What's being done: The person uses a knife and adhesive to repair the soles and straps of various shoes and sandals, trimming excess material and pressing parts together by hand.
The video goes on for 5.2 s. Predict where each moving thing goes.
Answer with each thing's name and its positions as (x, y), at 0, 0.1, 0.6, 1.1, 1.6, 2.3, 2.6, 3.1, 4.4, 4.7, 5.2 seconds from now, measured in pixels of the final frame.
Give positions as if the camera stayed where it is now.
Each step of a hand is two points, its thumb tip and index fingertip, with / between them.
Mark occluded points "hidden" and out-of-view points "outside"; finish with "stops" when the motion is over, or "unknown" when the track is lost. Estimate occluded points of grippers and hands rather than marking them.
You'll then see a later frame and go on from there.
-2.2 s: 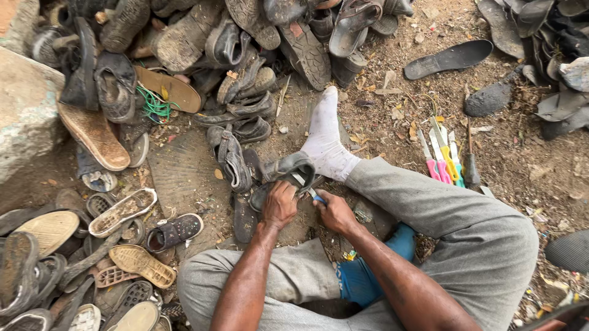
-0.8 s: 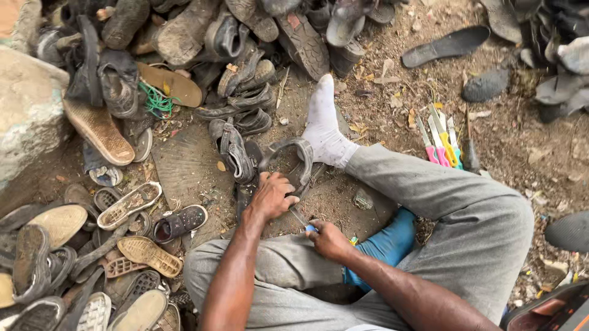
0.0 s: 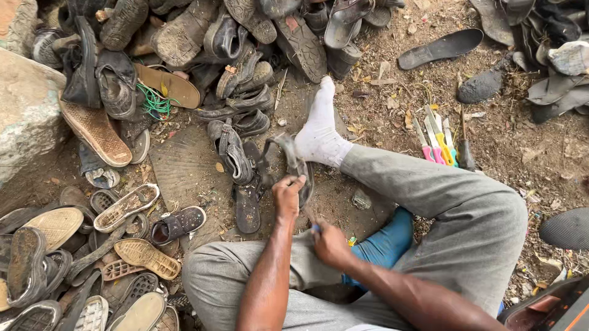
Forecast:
blue-handled knife: (314, 225) (315, 226) (319, 229) (313, 181) (305, 207) (345, 203) (347, 196) (335, 203) (334, 181) (320, 194) (332, 183)
grey strapped sandal upper: (293, 167) (289, 170) (278, 168) (274, 171) (271, 176) (251, 212) (279, 197) (293, 192) hidden hidden hidden
grey-brown sandal sole: hidden hidden (300, 179) (300, 179) (300, 179) (300, 179) (300, 179) (300, 179) (337, 152) (313, 182) outside
left hand: (304, 179)/(305, 184) (298, 179)/(300, 183) (278, 174)/(283, 181) (286, 193)/(281, 199) (282, 198)/(277, 208) (263, 213)/(258, 216) (308, 190)/(288, 182) (330, 202)/(303, 178) (321, 174)/(308, 168) (300, 198)/(301, 209) (138, 282)/(142, 269)
right hand: (314, 227)/(315, 224) (313, 232)/(316, 228) (318, 236)/(320, 230) (321, 189)/(311, 176) (316, 217)/(311, 212) (351, 218)/(342, 206) (357, 213)/(342, 193) (338, 204)/(330, 192) (341, 190)/(337, 174) (328, 208)/(321, 192) (339, 196)/(334, 177)

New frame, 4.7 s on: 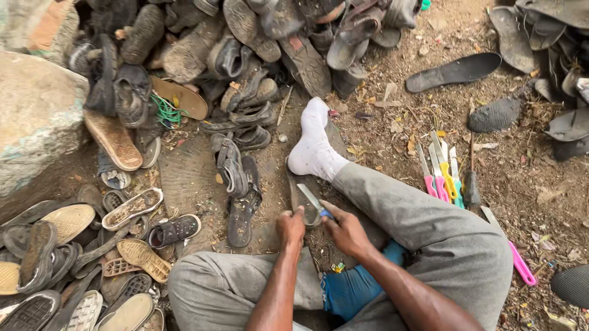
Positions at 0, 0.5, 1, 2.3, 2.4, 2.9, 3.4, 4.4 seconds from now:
blue-handled knife: (318, 207) (328, 199) (327, 207) (308, 212) (308, 204) (305, 207) (300, 216) (291, 220)
grey-brown sandal sole: (304, 198) outside hidden hidden hidden hidden hidden hidden
worn grey shoe: (230, 165) (230, 165) (223, 154) (284, 181) (287, 183) (286, 185) (284, 183) (297, 179)
left hand: (301, 207)/(301, 218) (136, 271)/(143, 260) (241, 165)/(218, 169) (284, 203)/(279, 201) (281, 190)/(281, 198) (283, 198)/(281, 200) (284, 195)/(282, 193) (286, 189)/(288, 190)
right hand: (324, 222)/(320, 204) (332, 213)/(331, 193) (330, 218)/(327, 201) (312, 226)/(307, 209) (315, 221)/(312, 203) (312, 223)/(303, 196) (301, 221)/(302, 209) (292, 229)/(293, 221)

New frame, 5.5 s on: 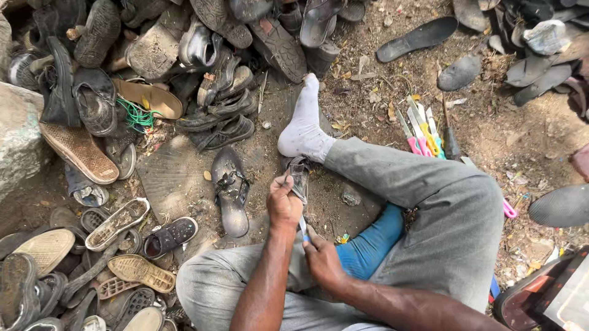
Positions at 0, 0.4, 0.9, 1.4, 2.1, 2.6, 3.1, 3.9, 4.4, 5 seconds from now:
blue-handled knife: (305, 234) (314, 227) (326, 199) (320, 210) (316, 200) (301, 193) (299, 207) (299, 231) (295, 240) (301, 227)
worn grey shoe: (297, 179) (302, 173) (296, 163) (305, 165) (310, 166) (277, 167) (267, 172) (263, 184) (274, 180) (276, 181)
left hand: (286, 176)/(288, 174) (308, 208)/(306, 200) (331, 181)/(322, 183) (322, 163)/(317, 165) (314, 181)/(310, 174) (289, 178)/(288, 188) (275, 175)/(280, 179) (258, 169)/(264, 181) (273, 184)/(276, 176) (282, 177)/(278, 178)
right hand: (306, 242)/(308, 227) (315, 234)/(310, 235) (326, 205)/(325, 201) (318, 210)/(320, 206) (315, 203)/(319, 196) (303, 195)/(304, 187) (298, 209)/(298, 203) (300, 236)/(299, 236) (297, 247)/(296, 249) (300, 233)/(305, 229)

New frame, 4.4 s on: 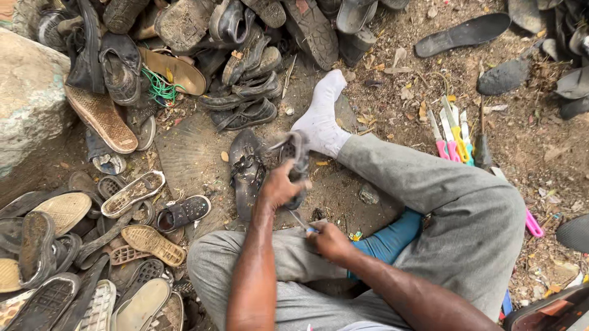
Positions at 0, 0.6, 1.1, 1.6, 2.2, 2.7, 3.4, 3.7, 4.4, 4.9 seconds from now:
blue-handled knife: (306, 227) (312, 214) (319, 219) (289, 185) (341, 230) (341, 213) (340, 183) (332, 192) (349, 196) (336, 189)
worn grey shoe: (293, 165) (294, 167) (275, 175) (272, 175) (262, 202) outside hidden hidden hidden hidden
brown worn shoe sole: hidden hidden (284, 177) (284, 177) (284, 177) (284, 177) (196, 189) hidden hidden hidden
black sandal: (247, 173) (247, 173) (247, 173) (247, 173) (247, 173) (247, 173) (247, 173) (247, 173) (312, 172) (311, 179)
left hand: (291, 170)/(295, 162) (300, 163)/(297, 164) (288, 187)/(272, 178) (286, 196)/(274, 194) (285, 210)/(272, 209) (321, 132)/(299, 118) (193, 213)/(195, 207) (235, 174)/(227, 190) (276, 161)/(266, 157) (298, 148)/(280, 133)
right hand: (307, 234)/(306, 236) (311, 221)/(317, 218) (320, 221)/(320, 209) (299, 195)/(294, 185) (362, 238)/(350, 230) (343, 206)/(340, 198) (349, 195)/(346, 180) (345, 204)/(341, 187) (353, 205)/(350, 191) (347, 201)/(339, 182)

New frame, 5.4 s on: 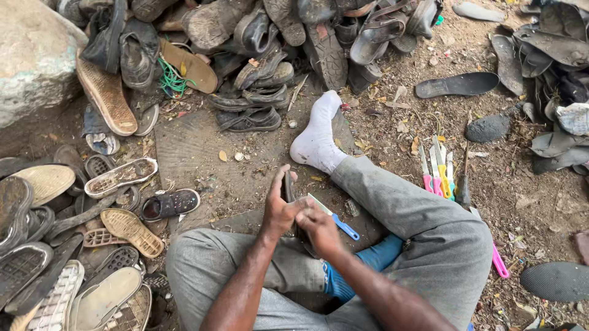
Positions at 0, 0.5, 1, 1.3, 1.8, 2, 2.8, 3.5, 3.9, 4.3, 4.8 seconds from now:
black sandal: (294, 204) (308, 205) (312, 214) (326, 209) (328, 221) (324, 189) (267, 185) (246, 172) (307, 207) (295, 184) (578, 89)
tan insole: hidden hidden hidden hidden hidden hidden (314, 229) (527, 268) hidden hidden hidden
left hand: (309, 198)/(286, 166) (318, 203)/(287, 162) (317, 203)/(299, 171) (321, 188)/(321, 187) (331, 193)/(333, 186) (314, 178)/(320, 175) (239, 163)/(240, 168) (209, 146)/(214, 151) (264, 163)/(274, 167) (243, 165)/(255, 174) (251, 159)/(250, 157)
right hand: (299, 215)/(296, 221) (317, 201)/(312, 206) (313, 211)/(314, 214) (328, 201)/(330, 200) (334, 189)/(341, 201) (329, 194)/(338, 205) (317, 256)/(310, 243) (344, 213)/(341, 203) (348, 210)/(340, 208) (350, 184)/(339, 185) outside

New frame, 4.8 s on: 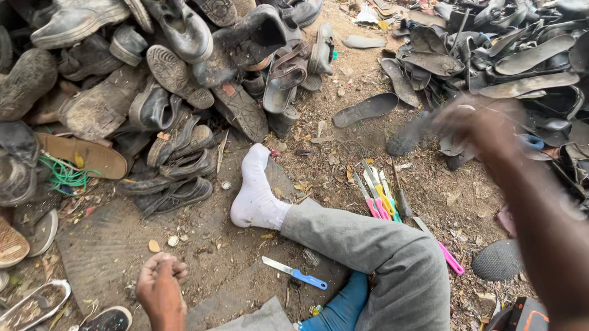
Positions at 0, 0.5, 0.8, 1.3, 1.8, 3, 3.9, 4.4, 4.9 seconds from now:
blue-handled knife: (295, 273) (295, 273) (295, 273) (295, 273) (295, 273) (297, 269) (284, 257) (270, 255) (255, 255)
brown cross-strap sandal: (285, 81) (285, 81) (280, 80) (205, 232) (156, 223) (161, 235) (223, 255) (218, 266) (208, 273)
dark treaded shoe with red label: (242, 110) (242, 110) (242, 110) (242, 110) (233, 103) (213, 141) stops
left hand: (168, 258)/(167, 255) (191, 235)/(187, 234) (197, 232)/(193, 231) (192, 237)/(199, 238) (162, 237)/(159, 241) (199, 242)/(167, 236) (234, 242)/(224, 239) (230, 248)/(223, 252) (231, 263)/(230, 274)
right hand: (451, 117)/(451, 120) (295, 128)/(301, 116) (271, 93)/(283, 102) (224, 243)/(231, 243) (229, 140)/(241, 115) (307, 279)/(313, 279) (288, 265)/(290, 261) (269, 259)/(273, 254) (259, 260)/(257, 251)

